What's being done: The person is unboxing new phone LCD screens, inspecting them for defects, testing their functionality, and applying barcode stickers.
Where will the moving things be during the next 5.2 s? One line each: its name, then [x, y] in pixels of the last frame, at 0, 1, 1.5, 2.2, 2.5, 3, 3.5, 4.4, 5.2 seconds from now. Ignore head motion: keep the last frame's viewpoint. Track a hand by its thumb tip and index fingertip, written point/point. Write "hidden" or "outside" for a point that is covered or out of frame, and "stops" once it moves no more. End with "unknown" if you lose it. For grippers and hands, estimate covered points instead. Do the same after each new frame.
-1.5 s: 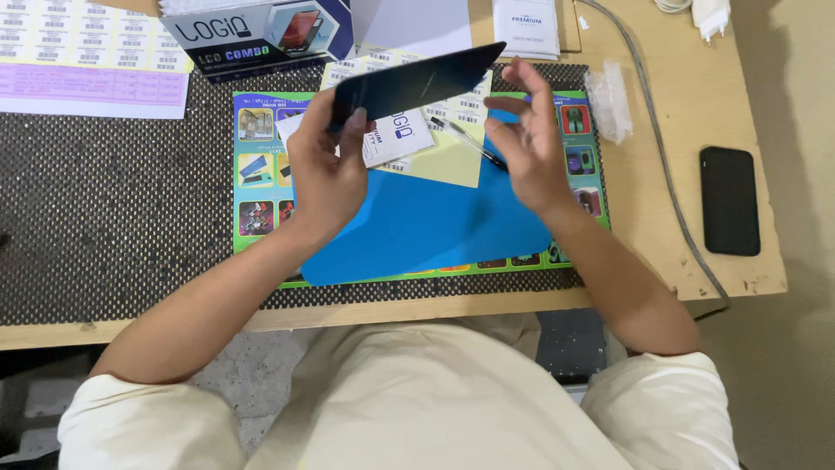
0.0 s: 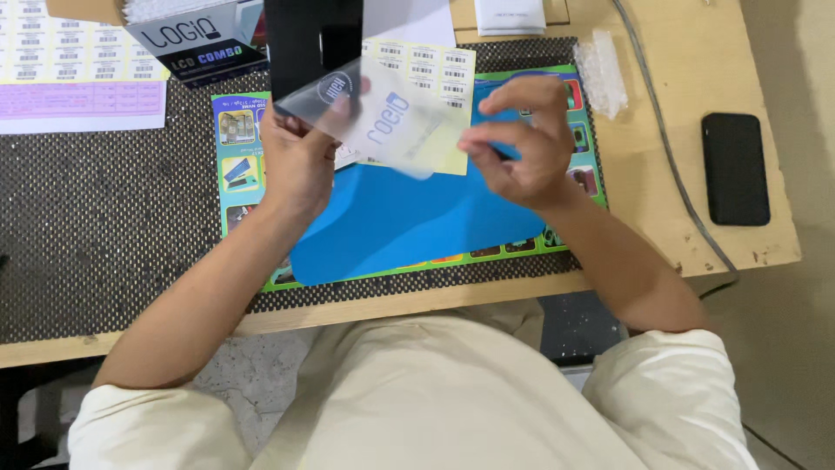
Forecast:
phone LCD screen with orange flex cable: [314, 46] [371, 62] [338, 40] [408, 135] [419, 131] [422, 127] [379, 48] [406, 70] [443, 92]
clear LOGiQ protective film: [372, 117] [381, 147] [368, 129] [424, 115] [417, 116] [421, 120] [407, 94] [406, 70] [443, 92]
left hand: [347, 107]/[323, 85] [324, 145]/[318, 116] [331, 125]/[302, 13] [359, 145]/[390, 99] [346, 107]/[361, 140] [344, 103]/[380, 119] [358, 125]/[344, 50] [372, 127]/[372, 80] [386, 143]/[391, 106]
right hand: [464, 139]/[468, 134] [482, 144]/[480, 138] [460, 135]/[463, 130] [504, 69]/[493, 62] [514, 84]/[513, 98] [517, 84]/[514, 97] [518, 78]/[515, 77] [539, 43]/[527, 53] [521, 92]/outside

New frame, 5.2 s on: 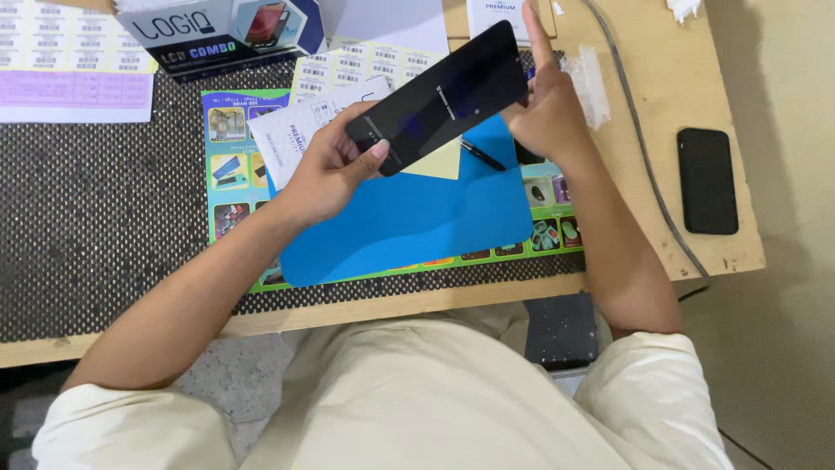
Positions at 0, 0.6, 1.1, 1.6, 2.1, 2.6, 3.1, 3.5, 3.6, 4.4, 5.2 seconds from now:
phone LCD screen with orange flex cable: [438, 98] [454, 137] [414, 102] [359, 71] [378, 75] [382, 79] [387, 81] [385, 85] [386, 84] [429, 118] [395, 145]
small barcode sticker: hidden hidden hidden [442, 106] [441, 107] [441, 107] [441, 107] [445, 104] [450, 107] [426, 145] [405, 163]
left hand: [382, 146]/[388, 109] [382, 155]/[414, 136] [403, 176]/[403, 117] [380, 135]/[346, 80] [386, 137]/[371, 93] [387, 138]/[375, 92] [389, 142]/[376, 95] [388, 144]/[375, 97] [389, 144]/[377, 98] [422, 190]/[428, 140] [394, 154]/[402, 146]
right hand: [513, 101]/[527, 9] [496, 116]/[509, 106] [528, 70]/[476, 102] [440, 142]/[443, 139] [445, 105]/[441, 98] [446, 107]/[454, 97] [446, 105]/[437, 98] [456, 111]/[435, 89] [463, 115]/[445, 104] [431, 147]/[442, 99] [415, 158]/[409, 144]

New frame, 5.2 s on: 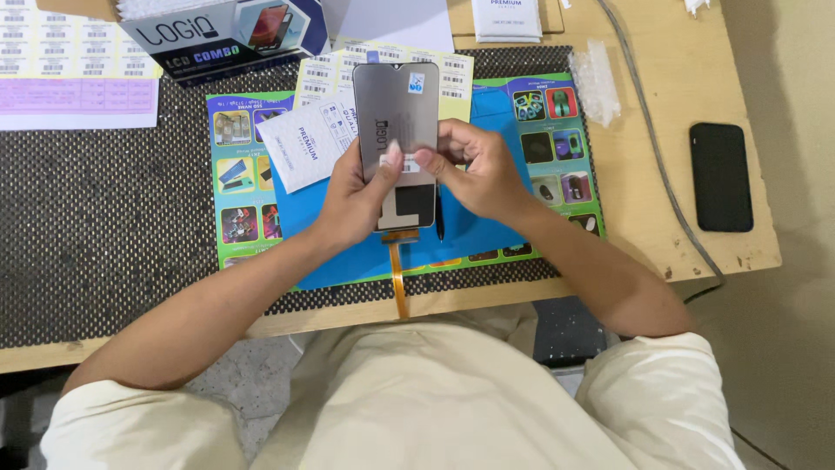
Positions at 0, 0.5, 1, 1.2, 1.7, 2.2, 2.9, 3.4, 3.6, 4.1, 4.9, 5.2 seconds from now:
phone LCD screen with orange flex cable: [398, 145] [387, 164] [350, 122] [383, 135] [410, 168] [416, 177] [417, 176] [413, 174] [412, 173] [412, 173] [423, 173] [452, 165]
black and clear pen: [440, 217] [462, 170] [478, 137] [483, 127] [487, 143] [483, 139] [482, 138] [485, 136] [481, 137] [483, 136] hidden hidden
small barcode sticker: [408, 163] [391, 177] [359, 128] [393, 144] [416, 173] [413, 177] [413, 177] [413, 176] [412, 176] [412, 177] [425, 182] [458, 171]
left hand: [397, 154]/[406, 145] [362, 113]/[358, 91] [300, 87]/[286, 89] [344, 108]/[320, 101] [378, 154]/[359, 122] [400, 173]/[381, 132] [400, 172]/[379, 134] [400, 173]/[379, 133] [400, 173]/[379, 133] [402, 172]/[378, 135] [414, 179]/[405, 119] [387, 130]/[362, 64]
right hand: [419, 158]/[413, 143] [432, 142]/[413, 128] [423, 201]/[423, 139] [484, 135]/[481, 124] [437, 156]/[454, 147] [422, 148]/[441, 158] [426, 146]/[443, 157] [427, 144]/[446, 158] [426, 144]/[445, 158] [426, 141]/[448, 158] [438, 155]/[421, 103] [450, 145]/[445, 63]

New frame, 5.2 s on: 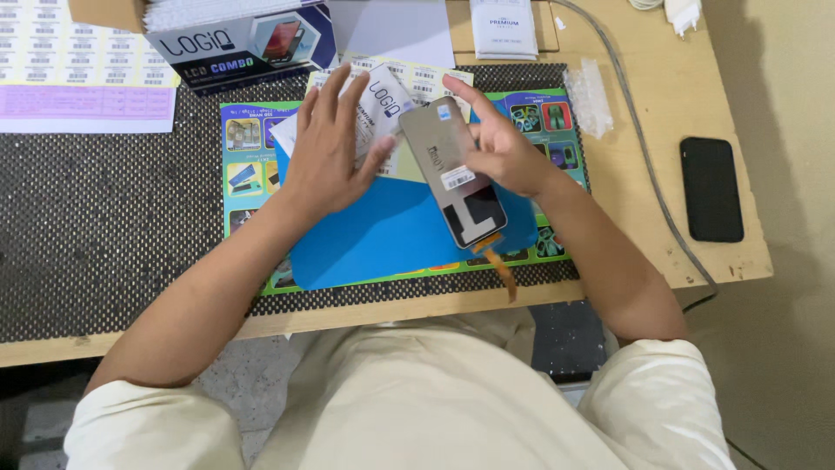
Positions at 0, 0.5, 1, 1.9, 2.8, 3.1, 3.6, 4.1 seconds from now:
phone LCD screen with orange flex cable: [451, 172] [513, 91] [522, 56] hidden hidden hidden hidden hidden
small barcode sticker: [457, 178] [512, 101] [517, 64] hidden hidden hidden hidden hidden
white LOGiQ sleeve: [352, 117] [381, 131] [385, 136] [380, 132] hidden hidden hidden hidden
white LOGiQ sleeve: [504, 22] [504, 22] [504, 22] [504, 22] [504, 22] [504, 22] [504, 22] outside
left hand: [390, 138]/[368, 77] [400, 163]/[372, 78] [415, 169]/[388, 94] [357, 126]/[369, 104] outside [271, 23]/outside [334, 81]/[319, 67] [354, 105]/[342, 95]
right hand: [449, 153]/[446, 78] [531, 74]/[563, 24] [553, 66]/[607, 41] [442, 140]/[448, 107] [440, 143]/[435, 134] [434, 150]/[431, 146] [504, 64]/[509, 20] [531, 58]/[548, 42]

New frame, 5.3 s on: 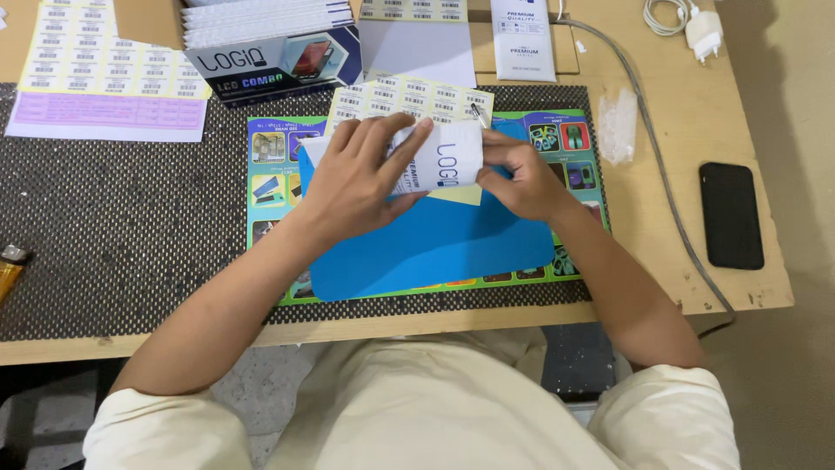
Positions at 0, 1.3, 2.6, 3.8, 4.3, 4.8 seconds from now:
white LOGiQ sleeve: [404, 157] [389, 165] stops
phone LCD screen with orange flex cable: hidden [437, 107] [447, 107] [529, 78] [463, 105] [433, 122]
left hand: [422, 186]/[431, 125] [420, 174]/[422, 140] [438, 197]/[446, 186] [453, 219]/[455, 194] [439, 222]/[444, 205] [427, 182]/[446, 182]
right hand: [470, 169]/[451, 169] [453, 186]/[448, 162] [467, 169]/[452, 148] [536, 110]/[530, 89] [473, 152]/[465, 132] [464, 178]/[449, 168]

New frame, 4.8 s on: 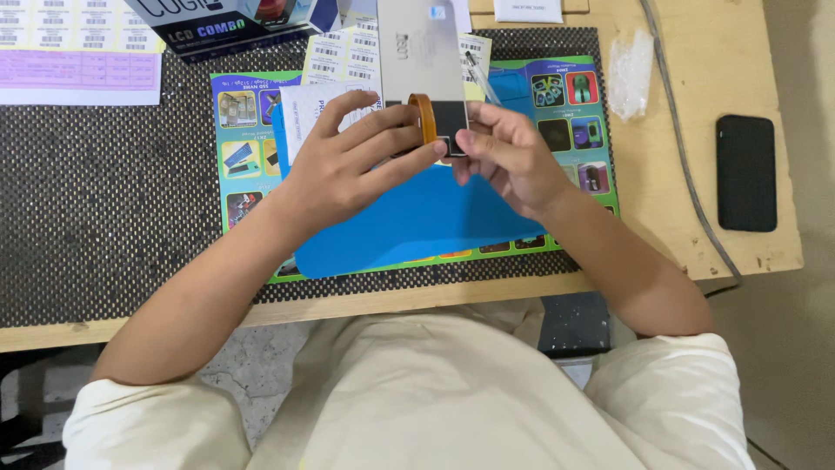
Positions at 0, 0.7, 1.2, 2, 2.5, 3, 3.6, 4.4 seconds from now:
phone LCD screen with orange flex cable: [423, 72] [403, 122] [409, 52] [401, 20] [401, 26] [375, 39] [374, 41] [420, 126]
clear LOGiQ protective film: hidden hidden [409, 52] [412, 87] [416, 104] [376, 124] [372, 139] [430, 99]
left hand: [417, 144]/[439, 144] [381, 130]/[393, 131] [342, 72]/[324, 81] [376, 95]/[361, 93] [349, 105]/[349, 76] [324, 110]/[334, 68] [318, 123]/[329, 73] [344, 95]/[327, 128]
right hand: [459, 138]/[442, 126] [468, 141]/[455, 127] [487, 81]/[492, 59] [481, 136]/[483, 133] [536, 81]/[529, 80] [478, 138]/[478, 136] [467, 154]/[465, 151] [534, 78]/[530, 90]

